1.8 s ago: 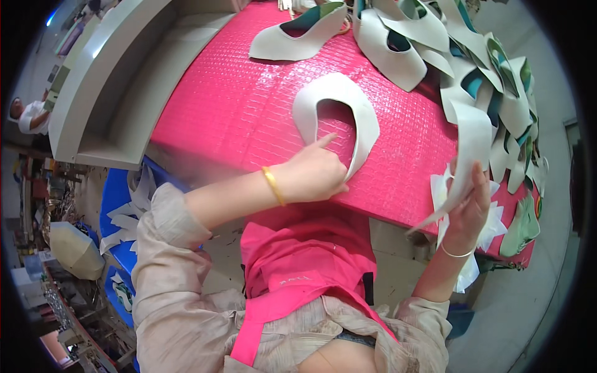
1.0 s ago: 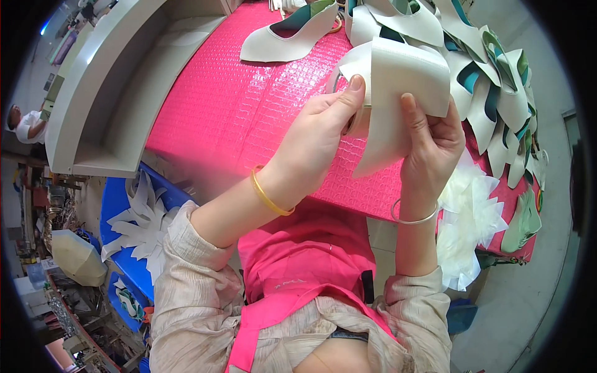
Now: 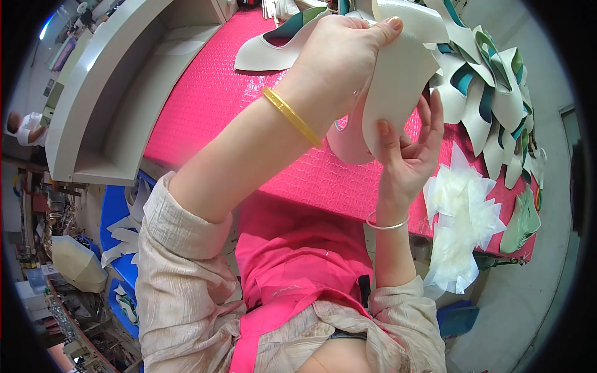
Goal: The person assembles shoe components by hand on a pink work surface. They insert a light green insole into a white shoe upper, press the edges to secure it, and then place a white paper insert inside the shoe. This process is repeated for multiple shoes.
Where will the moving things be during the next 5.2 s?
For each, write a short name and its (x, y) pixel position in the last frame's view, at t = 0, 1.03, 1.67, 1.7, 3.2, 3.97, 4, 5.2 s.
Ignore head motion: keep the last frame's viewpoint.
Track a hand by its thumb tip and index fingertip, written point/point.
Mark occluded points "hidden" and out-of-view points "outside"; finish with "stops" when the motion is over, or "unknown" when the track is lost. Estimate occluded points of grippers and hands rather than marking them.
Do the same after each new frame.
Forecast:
white shoe upper with green and teal lining: (353, 135) (378, 68) (359, 117) (358, 118) (348, 124) (360, 134) (361, 134) (314, 94)
translucent white heel reinforcement sheet: (403, 70) (407, 110) (364, 173) (362, 175) (347, 175) (355, 165) (355, 165) (316, 117)
left hand: (396, 21)/(398, 48) (369, 133)/(380, 122) (340, 169)/(331, 144) (341, 171)/(334, 146) (346, 172)/(331, 125) (333, 176)/(338, 174) (333, 173)/(338, 172) (290, 93)/(307, 99)
right hand: (383, 120)/(436, 93) (448, 122)/(433, 100) (389, 178)/(407, 164) (388, 190)/(406, 174) (363, 121)/(369, 111) (389, 99)/(373, 106) (389, 98)/(371, 105) (340, 135)/(324, 143)

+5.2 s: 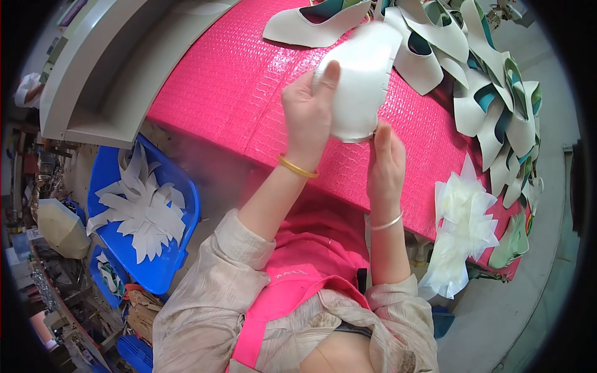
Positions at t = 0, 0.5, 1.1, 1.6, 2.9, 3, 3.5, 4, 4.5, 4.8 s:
white shoe upper with green and teal lining: (362, 79) (352, 87) (387, 120) (356, 71) (399, 133) (367, 74) (388, 103) (391, 117) (352, 127) (344, 128)
translucent white heel reinforcement sheet: (359, 103) (380, 121) (387, 124) (330, 69) hidden hidden hidden hidden hidden hidden
left hand: (341, 72)/(352, 83) (388, 162)/(377, 162) (367, 142)/(372, 128) (346, 97)/(293, 65) (339, 81)/(380, 77) (347, 101)/(365, 82) (357, 129)/(390, 118) (359, 154)/(390, 135) (318, 185)/(316, 165) (365, 182)/(371, 149)
right hand: (380, 126)/(359, 130) (406, 102)/(381, 109) (375, 146)/(373, 121) (334, 114)/(336, 95) (464, 70)/(446, 64) (459, 63)/(431, 59) (424, 56)/(424, 70) (429, 56)/(428, 72) (411, 139)/(419, 132) (360, 122)/(349, 101)

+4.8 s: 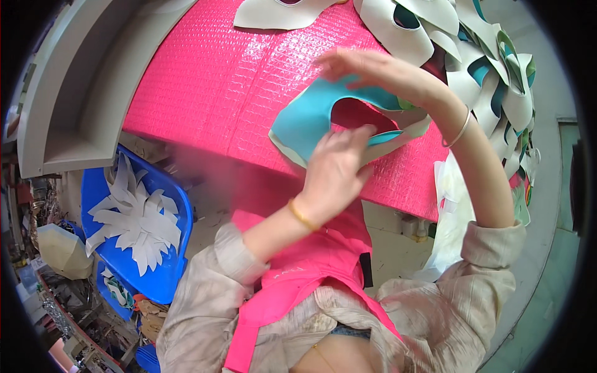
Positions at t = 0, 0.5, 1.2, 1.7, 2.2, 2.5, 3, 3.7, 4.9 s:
white shoe upper with green and teal lining: (331, 117) (338, 115) (314, 104) (309, 98) (308, 103) (305, 105) (321, 97) (377, 71) (393, 85)
left hand: (360, 171)/(363, 136) (355, 151)/(356, 140) (324, 139)/(320, 137) (329, 124)/(314, 120) (338, 155)/(344, 134) (343, 151)/(348, 131) (361, 149)/(365, 129) (382, 140)/(381, 126) (388, 136)/(393, 124)
right hand: (349, 110)/(333, 86) (399, 138)/(393, 127) (361, 128)/(361, 127) (349, 125)/(354, 110) (349, 122)/(352, 111) (357, 116)/(352, 111) (372, 114)/(371, 108) (394, 90)/(382, 72) (402, 109)/(397, 98)

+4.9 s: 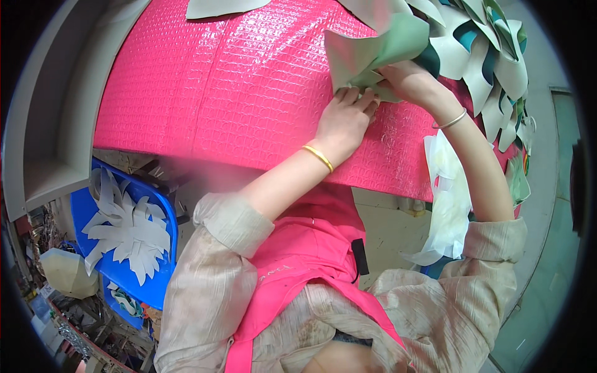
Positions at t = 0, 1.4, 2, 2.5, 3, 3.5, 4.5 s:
white shoe upper with green and teal lining: (373, 56) (339, 71) (327, 76) (334, 72) (351, 74) (333, 71) (342, 68)
left hand: (372, 113)/(376, 99) (290, 139)/(290, 134) (290, 140)/(298, 128) (302, 147)/(313, 129) (313, 148)/(322, 127) (329, 148)/(331, 121) (356, 136)/(354, 109)
right hand: (386, 83)/(380, 70) (323, 116)/(324, 98) (315, 111)/(321, 91) (324, 110)/(322, 92) (346, 112)/(343, 98) (343, 103)/(334, 89) (363, 92)/(351, 80)

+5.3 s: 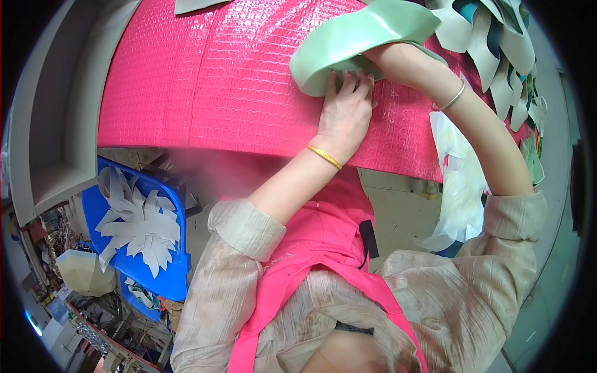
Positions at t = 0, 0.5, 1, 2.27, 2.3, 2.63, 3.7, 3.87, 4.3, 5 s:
white shoe upper with green and teal lining: (356, 45) (365, 53) (351, 20) (350, 83) (351, 84) (369, 84) (348, 136) (341, 112) (351, 122) (355, 125)
left hand: (372, 102)/(368, 76) (371, 106)/(364, 85) (296, 100)/(290, 91) (338, 228)/(339, 225) (339, 203)/(340, 194) (338, 41)/(319, 41) (296, 126)/(301, 115) (268, 94)/(262, 79) (337, 199)/(325, 197) (334, 164)/(334, 131)
right hand: (371, 58)/(358, 44) (370, 87)/(358, 70) (315, 93)/(307, 68) (363, 82)/(364, 53) (366, 83)/(367, 58) (405, 107)/(403, 109) (366, 103)/(363, 95) (373, 72)/(371, 72) (372, 64)/(370, 58) (338, 105)/(332, 90)

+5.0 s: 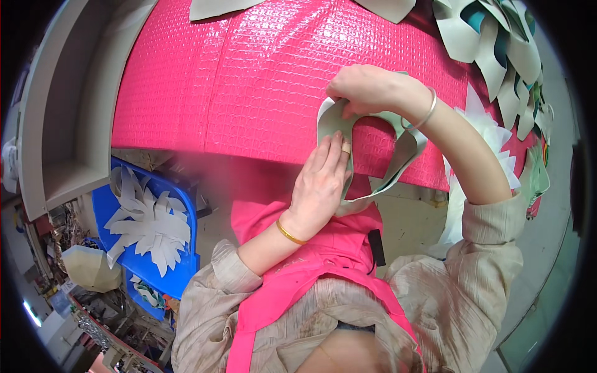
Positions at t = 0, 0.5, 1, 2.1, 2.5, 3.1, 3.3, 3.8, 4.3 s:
white shoe upper with green and teal lining: (366, 135) (368, 139) (373, 139) (376, 131) (374, 135) (379, 140) (380, 138) (388, 132) (385, 140)
left hand: (344, 172)/(345, 141) (347, 149)/(352, 125) (358, 138)/(362, 113) (423, 219)/(417, 208) (356, 160)/(360, 132) (368, 141)/(372, 121) (374, 139)/(375, 125) (378, 134)/(380, 121) (427, 98)/(427, 90)
right hand: (350, 116)/(343, 101) (356, 106)/(352, 93) (370, 104)/(366, 88) (369, 109)/(361, 96) (370, 112)/(369, 95) (371, 101)/(374, 88) (383, 103)/(386, 91) (410, 114)/(413, 102) (412, 133)/(409, 128)

